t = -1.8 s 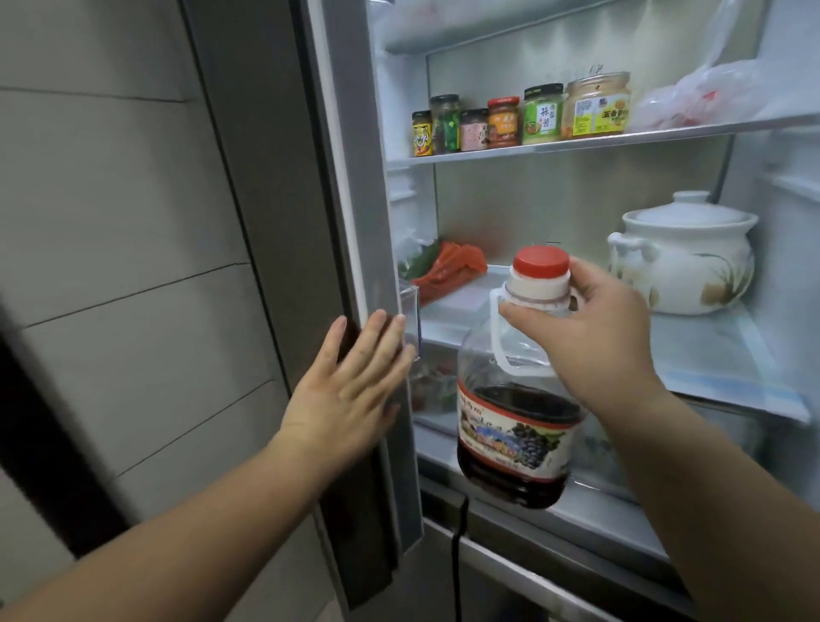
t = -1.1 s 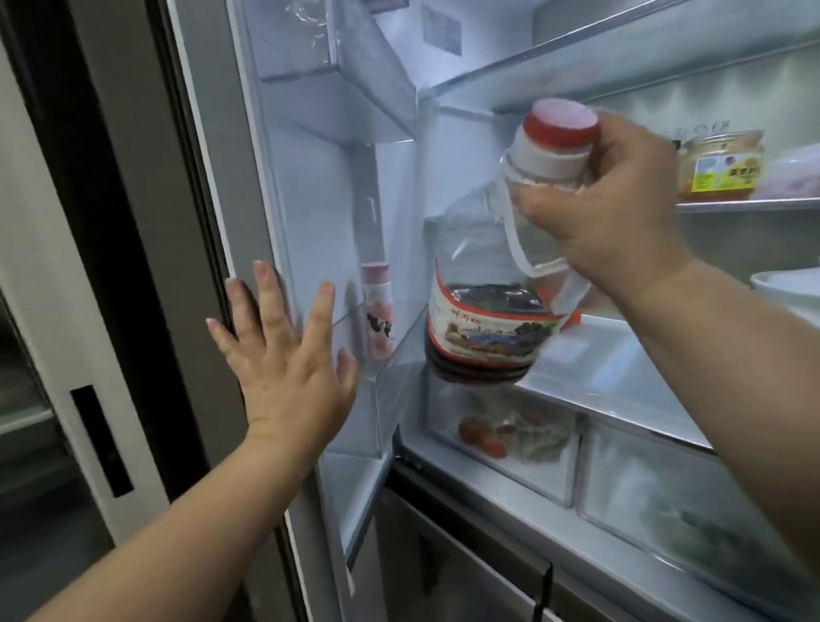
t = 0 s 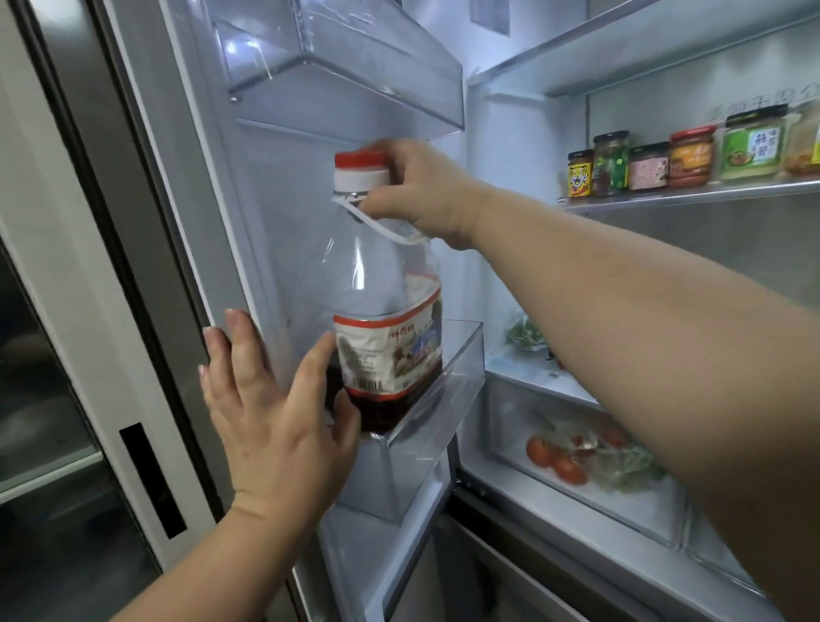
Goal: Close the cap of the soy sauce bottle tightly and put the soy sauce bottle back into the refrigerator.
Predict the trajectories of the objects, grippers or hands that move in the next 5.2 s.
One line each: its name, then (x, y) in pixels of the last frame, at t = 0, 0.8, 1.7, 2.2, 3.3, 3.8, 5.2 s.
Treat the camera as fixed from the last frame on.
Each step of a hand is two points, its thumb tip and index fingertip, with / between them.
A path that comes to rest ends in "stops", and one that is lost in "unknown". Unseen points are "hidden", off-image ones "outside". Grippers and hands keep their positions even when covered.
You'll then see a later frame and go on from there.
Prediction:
red-capped soy sauce bottle: (382, 298) (414, 333) hidden hidden hidden hidden hidden
left refrigerator door: (263, 289) (285, 274) (558, 275) (552, 282) (608, 333) (534, 420) (534, 420)
left hand: (339, 386)/(321, 337) (400, 401)/(389, 339) (636, 447)/(657, 385) (673, 427)/(711, 386) (725, 421)/(757, 386) unknown
right hand: (353, 213)/(347, 179) (449, 272)/(482, 223) (586, 571)/(665, 487) (633, 510)/(667, 448) (701, 523)/(729, 458) unknown

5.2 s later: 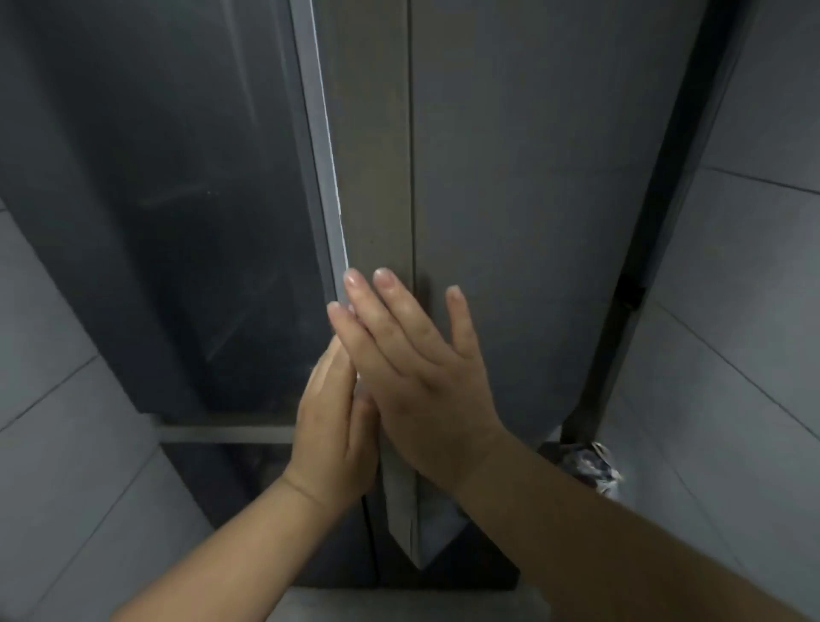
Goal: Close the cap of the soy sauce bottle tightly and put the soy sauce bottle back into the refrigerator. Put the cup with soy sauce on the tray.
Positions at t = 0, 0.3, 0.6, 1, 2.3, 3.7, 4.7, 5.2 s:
right refrigerator door: (506, 237) (491, 239) (492, 253) (490, 277) stops
left hand: (373, 359)/(370, 305) (347, 334)/(348, 285) (360, 344)/(329, 284) (356, 341)/(349, 299) (437, 411)/(457, 348) unknown
right hand: (377, 343)/(353, 288) (333, 320)/(304, 277) (402, 385)/(465, 386) (397, 377)/(447, 415) (456, 402)/(498, 377) unknown

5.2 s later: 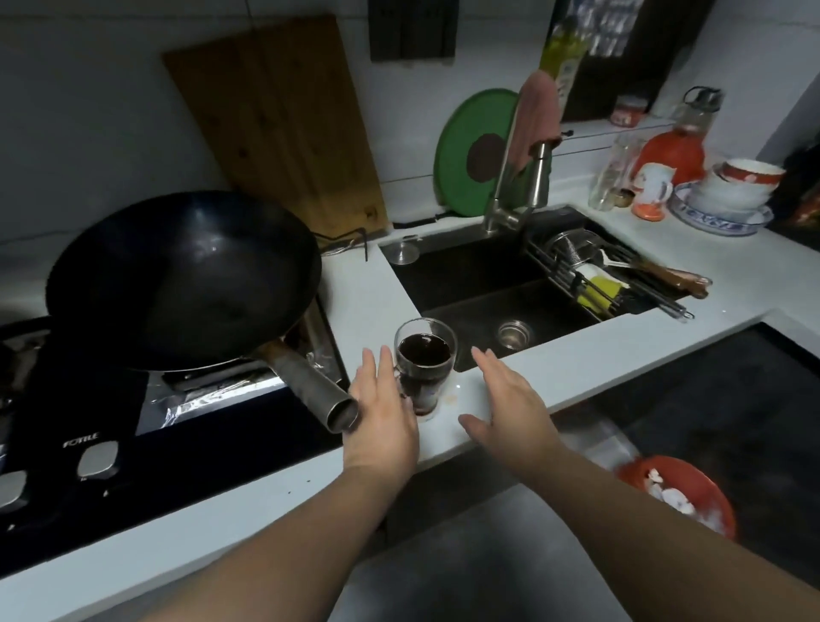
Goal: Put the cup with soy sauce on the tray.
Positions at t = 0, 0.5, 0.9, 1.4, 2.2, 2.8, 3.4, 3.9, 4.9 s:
glass mug of soy sauce: (424, 365) (426, 360) (451, 326) (374, 194) outside outside outside outside outside
left hand: (406, 390)/(380, 338) (396, 377)/(394, 386) (418, 336)/(420, 349) (298, 184)/(271, 187) unknown
right hand: (458, 413)/(475, 344) (428, 406)/(424, 340) (448, 365)/(431, 311) (364, 235)/(335, 129) unknown

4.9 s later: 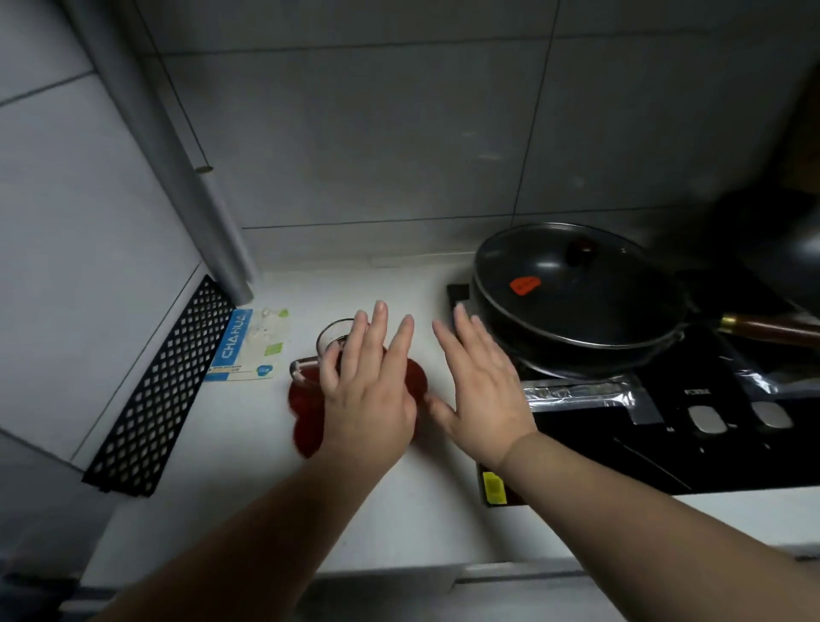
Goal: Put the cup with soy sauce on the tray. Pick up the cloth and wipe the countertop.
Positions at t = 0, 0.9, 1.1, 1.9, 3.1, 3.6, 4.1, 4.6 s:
left hand: (401, 396)/(405, 322) outside outside outside outside outside outside outside
right hand: (425, 393)/(435, 317) outside outside outside outside outside outside outside

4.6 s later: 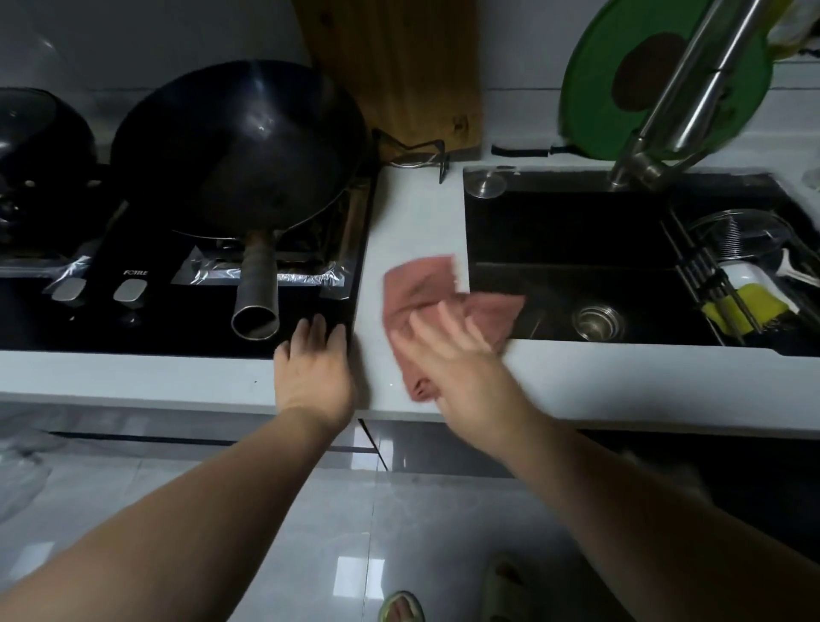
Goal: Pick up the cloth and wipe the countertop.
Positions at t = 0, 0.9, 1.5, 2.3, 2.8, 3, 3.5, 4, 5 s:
pink cloth: (442, 318) (517, 356) (415, 337) (493, 345) (552, 345) (532, 316) (630, 246) (634, 222) outside
left hand: (336, 364)/(338, 322) (384, 344)/(368, 310) (358, 343)/(347, 315) (367, 342)/(354, 314) (420, 336)/(414, 280) (467, 264)/(455, 222) (636, 134)/(629, 124) (736, 51)/(699, 112) outside
right hand: (449, 378)/(399, 323) (474, 356)/(486, 325) (368, 344)/(360, 308) (481, 338)/(476, 332) (580, 318)/(560, 308) (585, 250)/(552, 260) (688, 166)/(645, 149) (695, 128)/(713, 175) outside

